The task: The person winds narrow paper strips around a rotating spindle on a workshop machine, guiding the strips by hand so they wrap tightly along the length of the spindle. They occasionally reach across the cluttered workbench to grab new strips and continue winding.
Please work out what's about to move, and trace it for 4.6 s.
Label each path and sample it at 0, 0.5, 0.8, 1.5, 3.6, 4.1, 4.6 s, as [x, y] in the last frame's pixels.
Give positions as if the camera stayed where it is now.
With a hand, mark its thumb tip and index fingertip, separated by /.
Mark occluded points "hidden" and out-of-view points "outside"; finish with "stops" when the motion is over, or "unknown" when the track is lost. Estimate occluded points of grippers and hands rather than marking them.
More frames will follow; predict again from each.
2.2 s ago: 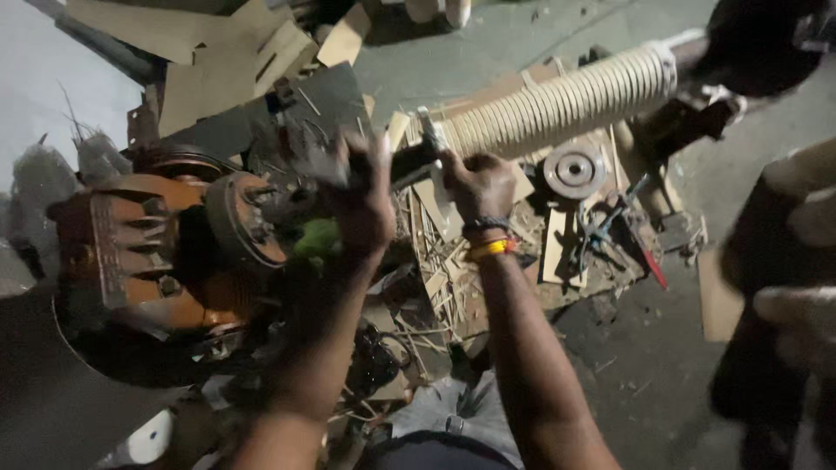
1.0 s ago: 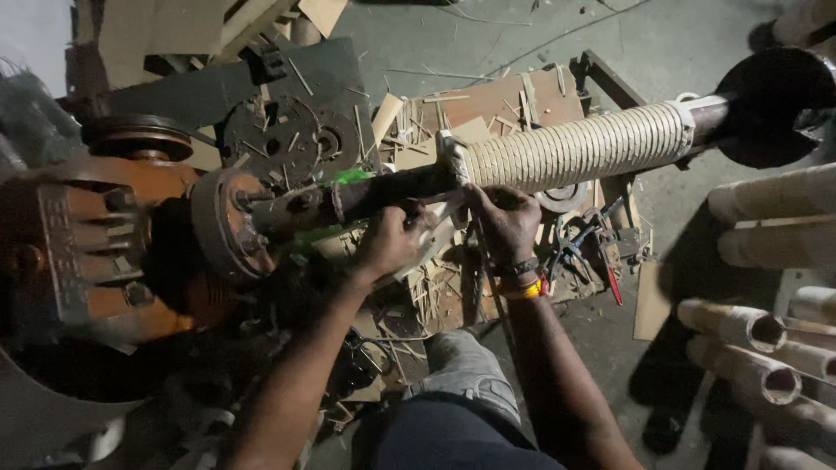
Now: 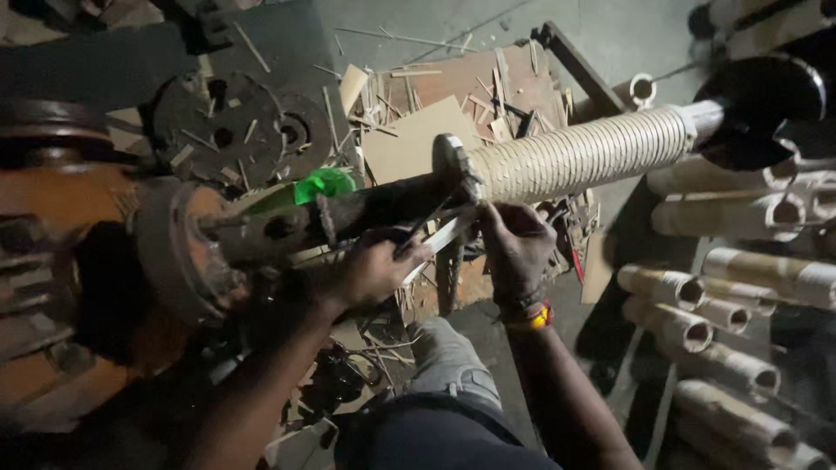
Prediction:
black-handled scissors: [411, 238] [383, 247] [352, 241] hidden hidden hidden hidden
long narrow paper strip: [485, 302] [491, 319] [486, 303] hidden outside outside [538, 365]
white tape ribbon: [441, 238] [420, 234] [402, 229] hidden hidden hidden hidden
left hand: [429, 250]/[419, 261] [383, 255]/[369, 272] [362, 241]/[337, 255] [355, 289]/[339, 288] unknown
right hand: [487, 204]/[484, 205] [475, 196]/[466, 198] [498, 206]/[481, 203] [527, 212]/[519, 203] outside outside outside

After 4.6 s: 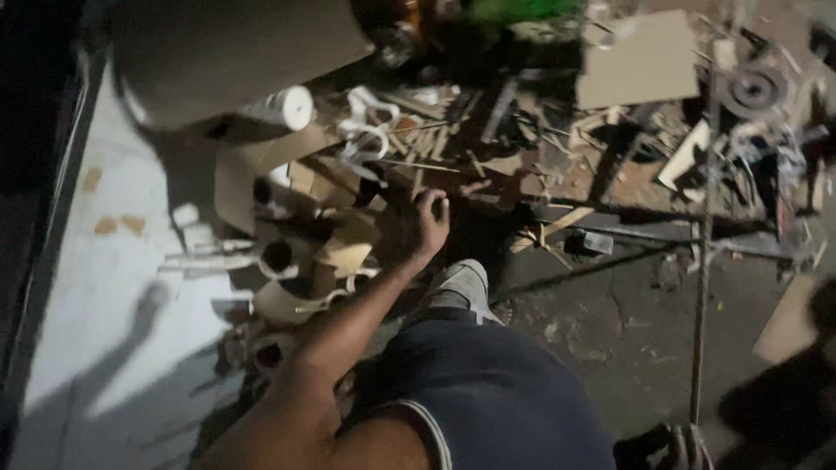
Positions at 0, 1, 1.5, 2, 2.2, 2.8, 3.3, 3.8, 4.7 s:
short thin paper strip: hidden hidden hidden hidden hidden [368, 129] [369, 132] [327, 144] [613, 119]
left hand: [445, 198]/[440, 198] [435, 141]/[442, 138] [472, 102]/[471, 98] [484, 77]/[471, 32] [444, 98]/[445, 80] [413, 144]/[424, 137] [413, 150]/[418, 146] [390, 152]/[393, 151] [529, 153]/[540, 125]
right hand: [701, 433]/[710, 430] [616, 228]/[611, 232] [621, 208]/[616, 210] [650, 207]/[648, 205] [662, 213]/[660, 211] [640, 224]/[636, 222] [635, 219]/[632, 217] [618, 227]/[621, 224] [684, 100]/[671, 99]

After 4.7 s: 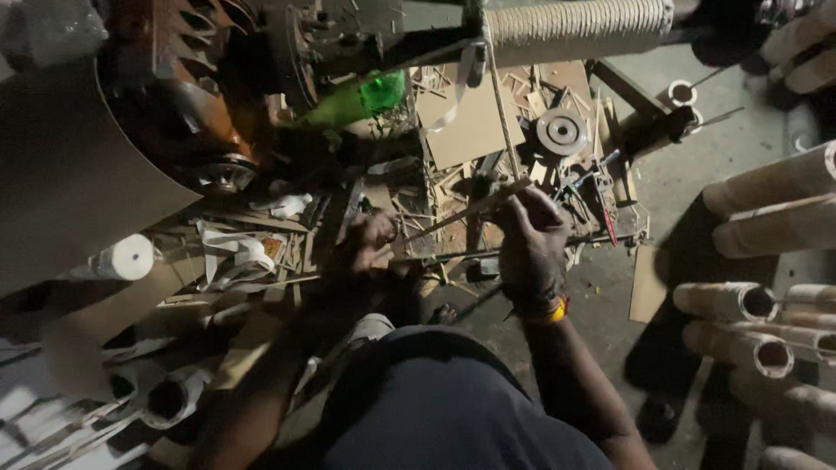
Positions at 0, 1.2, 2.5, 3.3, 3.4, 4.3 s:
short thin paper strip: [457, 215] [478, 227] [465, 196] [483, 178] [489, 164] [488, 174]
left hand: [395, 255]/[397, 228] [461, 266]/[475, 228] [416, 266]/[414, 247] [460, 204]/[469, 201] [472, 195]/[474, 204] [482, 194]/[483, 194]
right hand: [506, 194]/[496, 193] [508, 240]/[500, 220] [501, 176]/[492, 151] [506, 154]/[508, 128] [514, 140]/[515, 118] [534, 117]/[545, 96]

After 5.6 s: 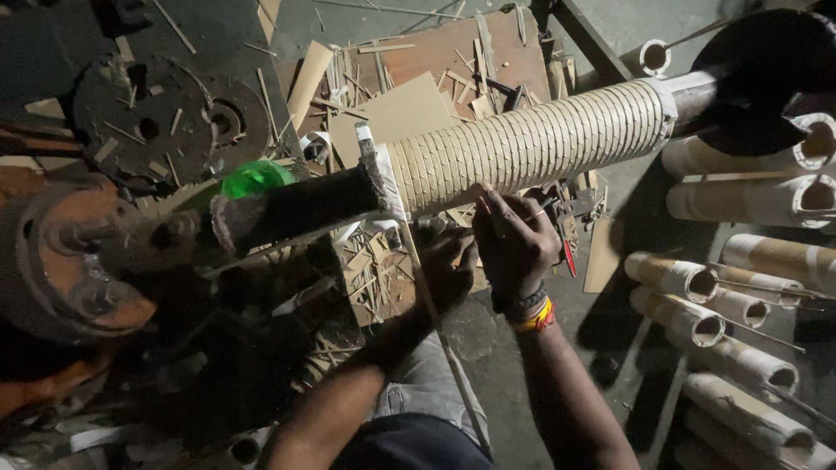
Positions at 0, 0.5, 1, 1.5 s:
left hand: [475, 244]/[475, 234] [478, 249]/[479, 238] [476, 251]/[483, 242] [486, 254]/[491, 246]

